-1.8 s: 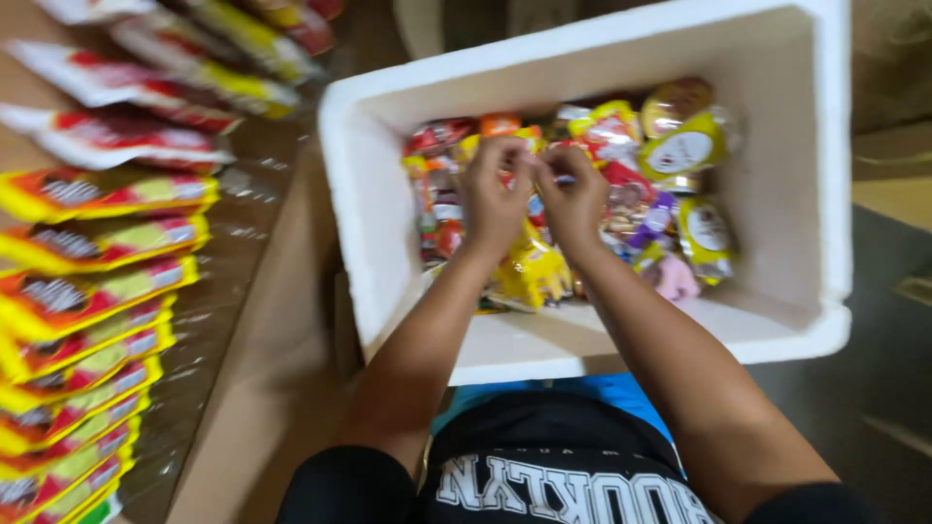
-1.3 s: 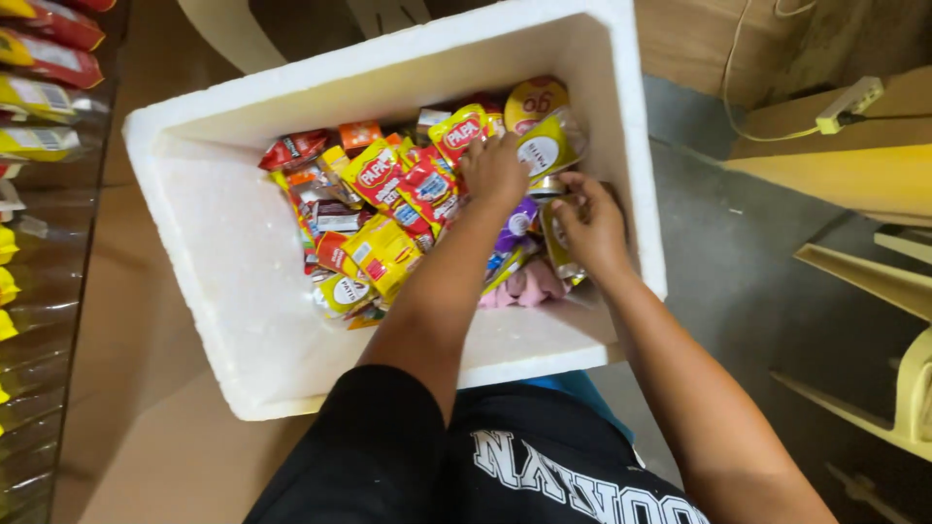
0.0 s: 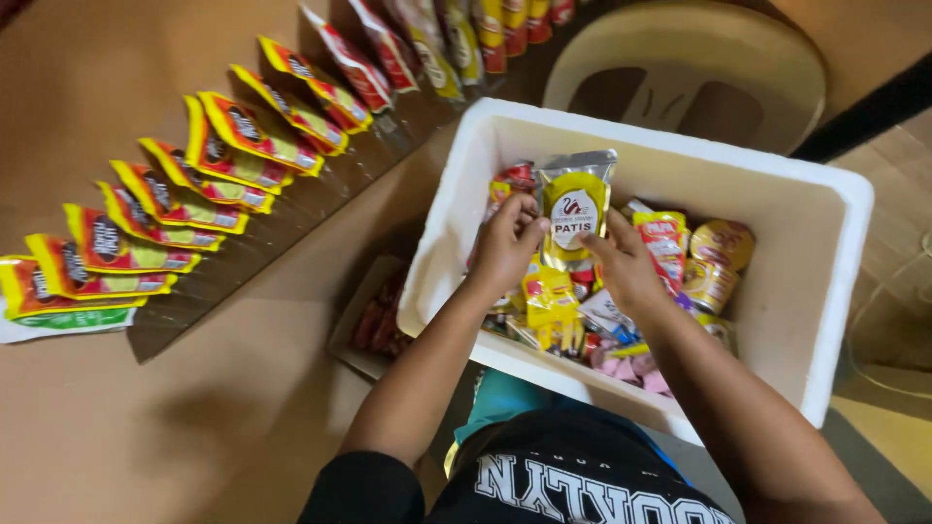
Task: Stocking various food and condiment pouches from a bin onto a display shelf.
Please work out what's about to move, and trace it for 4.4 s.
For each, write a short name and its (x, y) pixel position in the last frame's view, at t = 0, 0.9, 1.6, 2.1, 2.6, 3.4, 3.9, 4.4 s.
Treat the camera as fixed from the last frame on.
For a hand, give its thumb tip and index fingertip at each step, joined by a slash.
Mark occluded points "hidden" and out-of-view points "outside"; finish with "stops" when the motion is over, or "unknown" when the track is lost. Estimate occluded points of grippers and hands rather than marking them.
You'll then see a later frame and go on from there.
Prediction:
yellow Patis pouch: (574, 211) (479, 78) (462, 90) stops
yellow Patis pouch: (756, 375) (756, 375) (756, 375) (757, 362) (706, 363) (544, 172) (462, 98) (457, 92)
left hand: (550, 227)/(541, 213) (477, 122)/(461, 100) (662, 248)/(661, 241) (738, 369)/(724, 355) (689, 356)/(682, 329) (525, 227)/(524, 209) (461, 147)/(438, 119) (461, 126)/(448, 110)
right hand: (577, 237)/(575, 211) (482, 120)/(497, 105) (639, 282)/(649, 274) (767, 364)/(791, 347) (735, 358)/(752, 342) (556, 179)/(557, 157) (472, 126)/(484, 122) (469, 128)/(487, 124)

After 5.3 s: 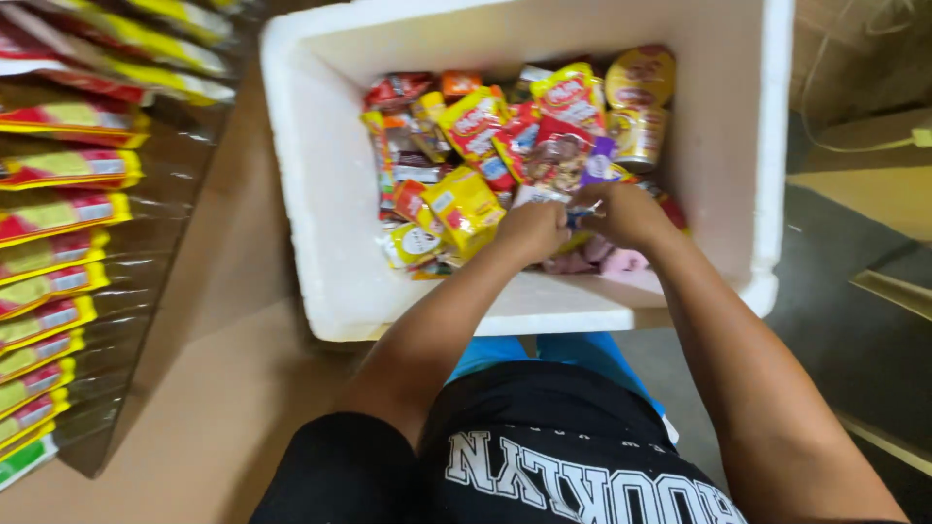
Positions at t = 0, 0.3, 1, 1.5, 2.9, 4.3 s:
yellow Patis pouch: hidden (579, 222) (491, 175) (328, 158) (145, 14) (124, 52)
red and yellow Datu Puti pouch: (670, 211) (670, 211) (670, 211) (670, 211) (670, 211) (651, 199)
Curly Tops candy bag: (565, 172) (565, 172) (565, 172) (565, 172) (565, 172) (543, 138)
left hand: (567, 225)/(558, 221) (556, 232)/(555, 228) (403, 150)/(430, 135) (245, 171)/(242, 167) (158, 65)/(130, 53) (517, 165)/(506, 144)
right hand: (582, 219)/(578, 196) (601, 234)/(589, 210) (497, 174)/(474, 194) (344, 130)/(303, 121) (168, 72)/(178, 57) (622, 183)/(635, 147)

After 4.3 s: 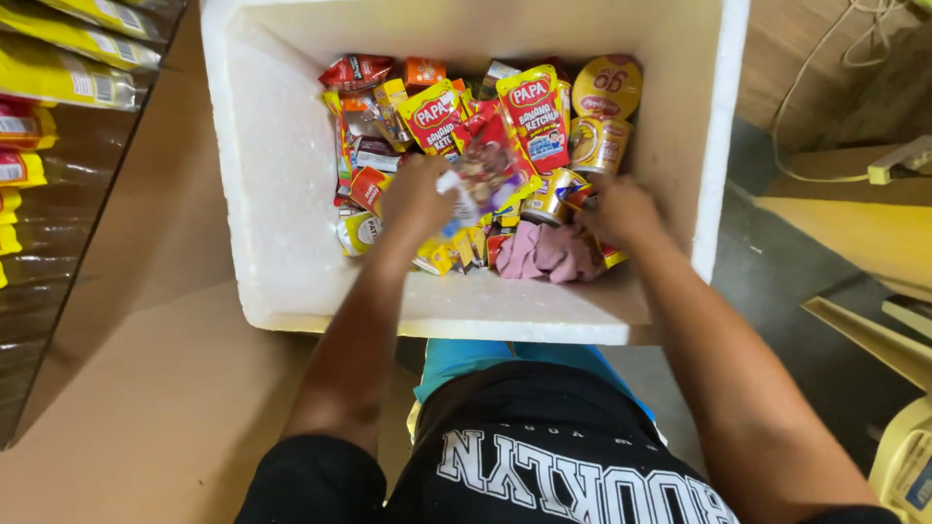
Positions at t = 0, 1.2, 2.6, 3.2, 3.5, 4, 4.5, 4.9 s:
red and yellow Datu Puti pouch: (604, 240) (283, 191) outside outside outside outside outside outside
Curly Tops candy bag: (485, 175) (434, 210) stops
left hand: (462, 195)/(453, 171) (291, 221)/(287, 179) outside outside outside outside outside outside
right hand: (580, 217)/(599, 179) (319, 157)/(315, 108) (52, 229)/outside outside outside outside outside outside

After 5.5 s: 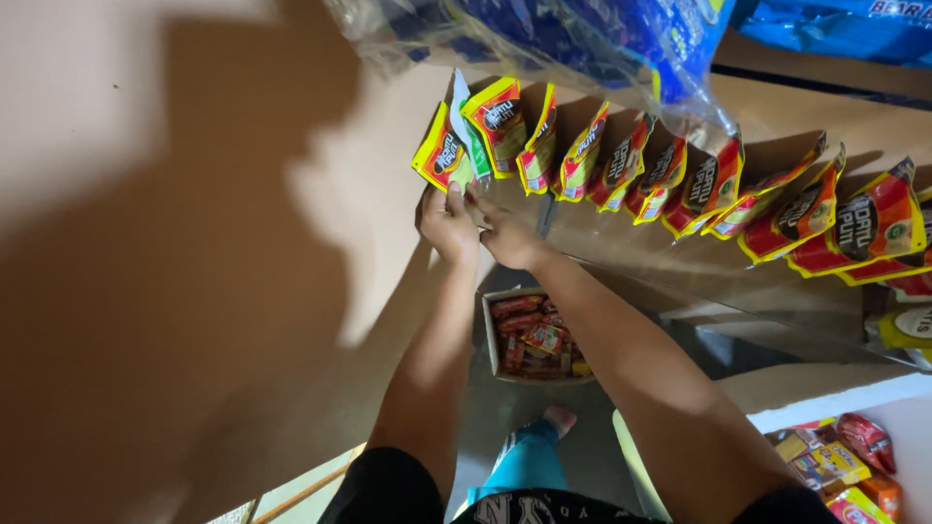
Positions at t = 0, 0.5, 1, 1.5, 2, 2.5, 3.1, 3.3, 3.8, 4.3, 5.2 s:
red and yellow Datu Puti pouch: (446, 154) (423, 141) (397, 126) stops
flat yellow packet: hidden hidden hidden outside outside outside outside outside (697, 497) (735, 521) (676, 455)
left hand: (452, 185)/(449, 177) (445, 190)/(420, 160) (625, 266)/(633, 254) outside outside outside outside (709, 462)/(698, 446) (680, 455)/(662, 447) outside outside
right hand: (481, 234)/(473, 186) (489, 239)/(489, 190) (621, 270)/(624, 240) outside outside outside outside outside outside outside outside

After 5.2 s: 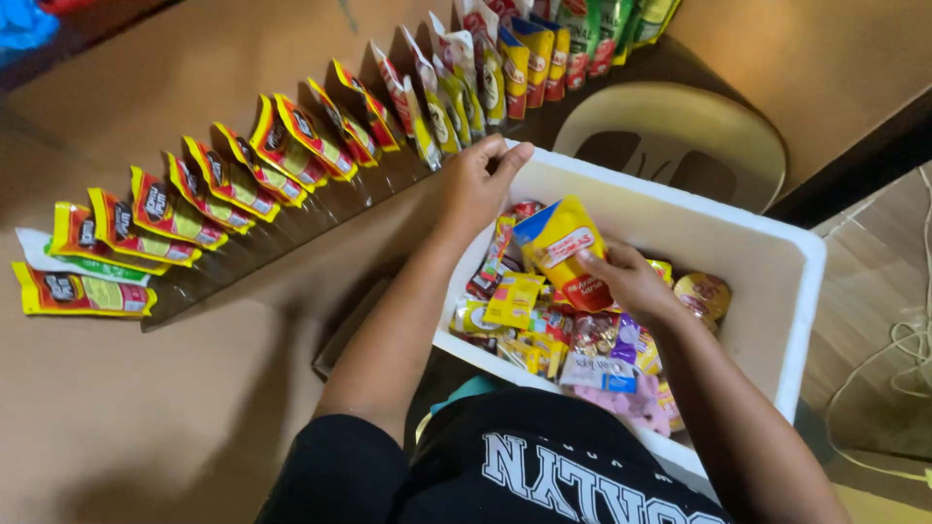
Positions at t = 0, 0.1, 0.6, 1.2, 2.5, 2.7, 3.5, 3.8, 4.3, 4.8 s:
yellow Patis pouch: (422, 134) (422, 134) (422, 134) hidden (424, 159) (426, 159) (394, 156) stops
yellow and blue Mang Tomas pouch: (568, 255) (579, 228) (566, 141) (555, 83) (497, 37) (497, 37) hidden hidden hidden hidden
Curly Tops candy bag: (606, 354) (606, 354) (606, 354) (606, 354) (606, 354) (606, 354) (606, 354) (606, 354) (606, 354) (653, 357)
Papa banana ketchup pouch: (604, 296) (604, 296) (604, 296) (604, 296) (604, 296) (604, 296) (604, 296) (604, 296) (645, 313) (542, 316)
pink cloth: (633, 403) (633, 403) (633, 403) (633, 403) (633, 403) (633, 403) (633, 403) (633, 403) (633, 403) (660, 396)
left hand: (530, 151)/(507, 172) (515, 155)/(495, 162) (513, 61)/(520, 54) (511, 9)/(528, 1) (402, 109)/(408, 93) (409, 106)/(412, 95) (387, 117)/(386, 80) (417, 150)/(408, 119) (608, 332)/(635, 308) (624, 366)/(645, 349)
right hand: (579, 255)/(568, 250) (587, 236)/(577, 239) (567, 164)/(569, 162) (551, 121)/(553, 121) (429, 166)/(443, 158) (424, 165)/(433, 160) (418, 198)/(430, 158) (499, 247)/(499, 227) (656, 376)/(660, 348) (636, 431)/(619, 410)

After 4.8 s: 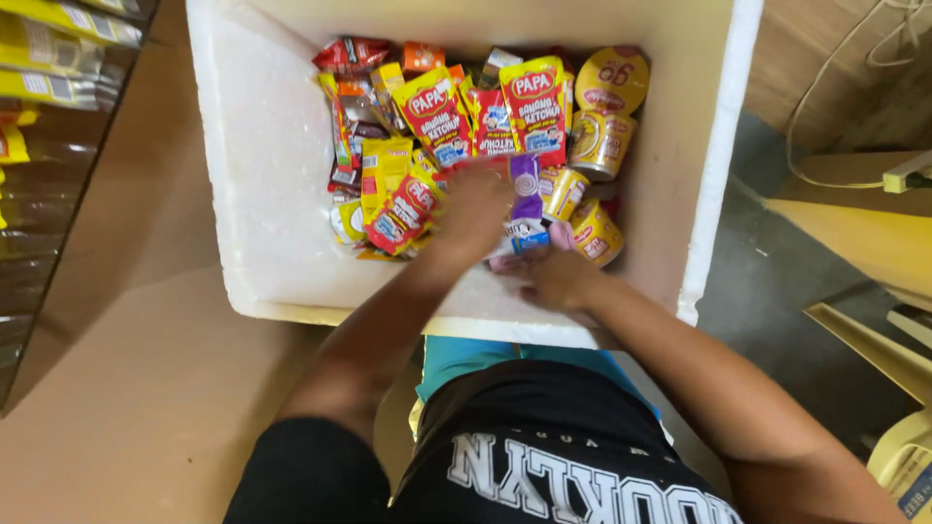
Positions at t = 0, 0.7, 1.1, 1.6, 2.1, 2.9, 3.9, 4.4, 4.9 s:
Curly Tops candy bag: (517, 211) (420, 173) (410, 180) stops
pink cloth: (539, 250) (541, 177) (616, 162) (563, 174) stops
small red and yellow sachet: hidden hidden hidden hidden hidden (587, 185) (559, 238) (557, 221) (553, 196)
left hand: (499, 218)/(518, 187) (418, 158)/(417, 127) (522, 274)/(527, 256) (475, 213)/(476, 208) (466, 224)/(464, 223) (513, 223)/(500, 214) (523, 239)/(510, 239) (531, 244)/(529, 240) (414, 225)/(419, 211)
right hand: (521, 299)/(503, 275) (587, 165)/(578, 151) (626, 166)/(666, 120) (551, 252)/(533, 224) (546, 254)/(533, 222) (587, 192)/(588, 182) (582, 243)/(572, 223) (585, 226)/(571, 209) (570, 236)/(570, 189)

